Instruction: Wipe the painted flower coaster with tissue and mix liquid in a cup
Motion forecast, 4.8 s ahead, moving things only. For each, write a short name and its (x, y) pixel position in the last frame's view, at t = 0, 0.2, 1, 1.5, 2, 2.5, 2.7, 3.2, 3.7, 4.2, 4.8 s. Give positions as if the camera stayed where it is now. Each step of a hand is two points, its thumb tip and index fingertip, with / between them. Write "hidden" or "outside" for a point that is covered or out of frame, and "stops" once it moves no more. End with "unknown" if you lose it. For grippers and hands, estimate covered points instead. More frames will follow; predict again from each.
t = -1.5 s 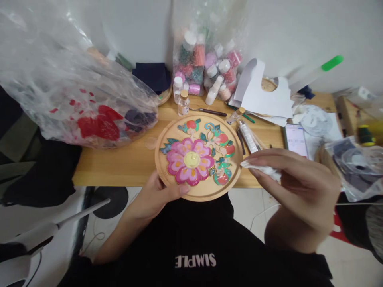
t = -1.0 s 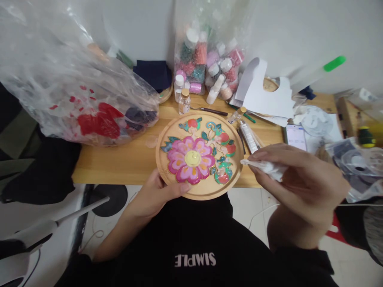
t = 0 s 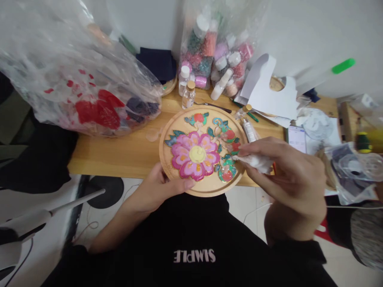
crumpled white tissue: (256, 163) (256, 162) (259, 164) (267, 163) (267, 163) (253, 165) (257, 166) (258, 166) (251, 166) (256, 165) (264, 166)
right hand: (244, 162)/(238, 154) (244, 163)/(238, 155) (246, 163)/(240, 153) (253, 163)/(255, 152) (253, 163)/(254, 155) (242, 164)/(239, 161) (245, 164)/(243, 161) (246, 164)/(244, 160) (238, 164)/(239, 160) (244, 164)/(241, 161) (251, 162)/(246, 161)

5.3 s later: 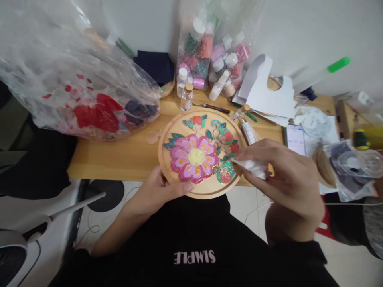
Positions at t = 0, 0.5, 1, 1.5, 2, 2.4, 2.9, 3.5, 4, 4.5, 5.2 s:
round wooden coaster with painted flower: (201, 155) (201, 155) (201, 155) (203, 161) (206, 153) (210, 148) (215, 150) (221, 151) (212, 140) (209, 145) (205, 148)
crumpled white tissue: (253, 167) (260, 167) (286, 154) (294, 153) (261, 141) (259, 146) (260, 147) (257, 144) (253, 146) (264, 145) (257, 144)
left hand: (198, 185)/(194, 155) (197, 187)/(194, 157) (192, 187)/(190, 158) (190, 192)/(190, 157) (200, 173)/(197, 153) (206, 167)/(200, 151) (210, 167)/(205, 153) (210, 167)/(206, 152) (214, 164)/(205, 140) (207, 167)/(202, 140) (204, 170)/(199, 142)
right hand: (240, 165)/(238, 163) (249, 165)/(243, 162) (262, 152)/(274, 141) (267, 152)/(286, 137) (256, 137)/(255, 131) (256, 143)/(257, 134) (262, 144)/(261, 138) (262, 138)/(260, 133) (256, 140)/(256, 135) (262, 137)/(262, 135) (246, 143)/(248, 138)

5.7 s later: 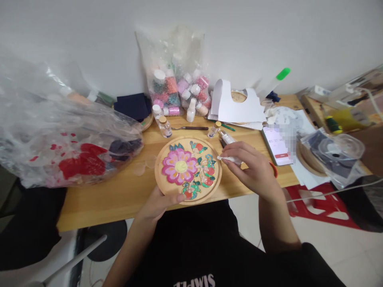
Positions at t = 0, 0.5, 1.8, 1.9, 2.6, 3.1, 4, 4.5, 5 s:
round wooden coaster with painted flower: (188, 171) (189, 170) (191, 172) (192, 173) (194, 169) (193, 168) (196, 169) stops
crumpled white tissue: (231, 159) (228, 160) (225, 160) (229, 159) (253, 169) (250, 167) (241, 154) stops
left hand: (187, 195)/(184, 167) (189, 195)/(186, 169) (190, 200)/(186, 164) (190, 200)/(186, 164) (190, 189)/(187, 160) (188, 188)/(187, 162) (190, 188)/(188, 163) (189, 197)/(191, 167) (194, 198)/(193, 165)
right hand: (225, 160)/(220, 159) (224, 159)/(218, 159) (227, 159)/(221, 163) (230, 158)/(223, 162) (253, 160)/(247, 160) (249, 159)/(245, 160) (240, 149)/(238, 145) (230, 153)/(233, 151) (236, 151)/(236, 152)

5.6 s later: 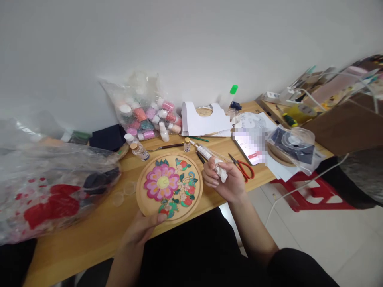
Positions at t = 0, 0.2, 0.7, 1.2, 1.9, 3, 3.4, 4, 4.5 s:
crumpled white tissue: (220, 171) (220, 170) (213, 172) (238, 158) (212, 171) (213, 176) (211, 179) (214, 171) (215, 170)
right hand: (218, 163)/(214, 170) (221, 160)/(214, 170) (208, 165)/(207, 167) (244, 144)/(232, 166) (205, 162)/(199, 161) (201, 171)/(195, 170) (200, 172)/(195, 170) (205, 167)/(206, 161) (209, 172)/(211, 169)

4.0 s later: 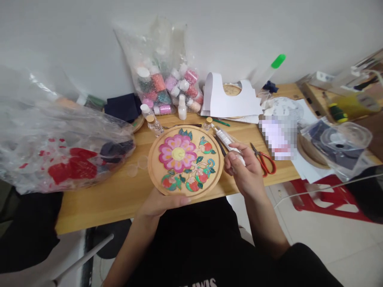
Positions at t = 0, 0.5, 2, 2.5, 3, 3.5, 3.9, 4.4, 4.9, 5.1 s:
crumpled white tissue: (238, 159) (240, 159) (226, 157) (231, 163) (231, 162) (237, 157) (238, 160) (226, 161) (219, 160) (219, 162)
right hand: (229, 154)/(230, 148) (232, 160)/(234, 157) (226, 162)/(217, 151) (225, 165)/(228, 163) (226, 164)/(230, 166) (227, 162)/(226, 154) (230, 160)/(225, 157) (224, 161)/(212, 160) (220, 161)/(204, 159) (220, 162)/(206, 161)

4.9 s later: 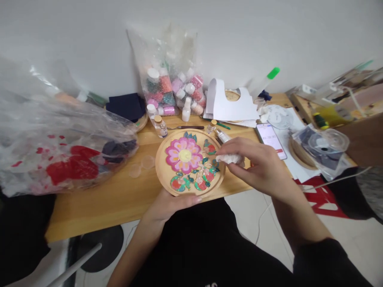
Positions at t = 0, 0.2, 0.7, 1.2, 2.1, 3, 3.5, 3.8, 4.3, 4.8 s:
crumpled white tissue: (229, 159) (229, 160) (227, 159) (222, 158) (221, 159) (222, 159) (223, 160) (233, 151) (231, 158) (225, 161)
right hand: (230, 160)/(215, 158) (229, 161)/(217, 160) (222, 159)/(215, 155) (217, 159)/(210, 157) (215, 158)/(208, 156) (217, 158)/(210, 157) (219, 161)/(210, 160) (226, 152)/(222, 149) (227, 161)/(222, 155) (226, 162)/(216, 157)

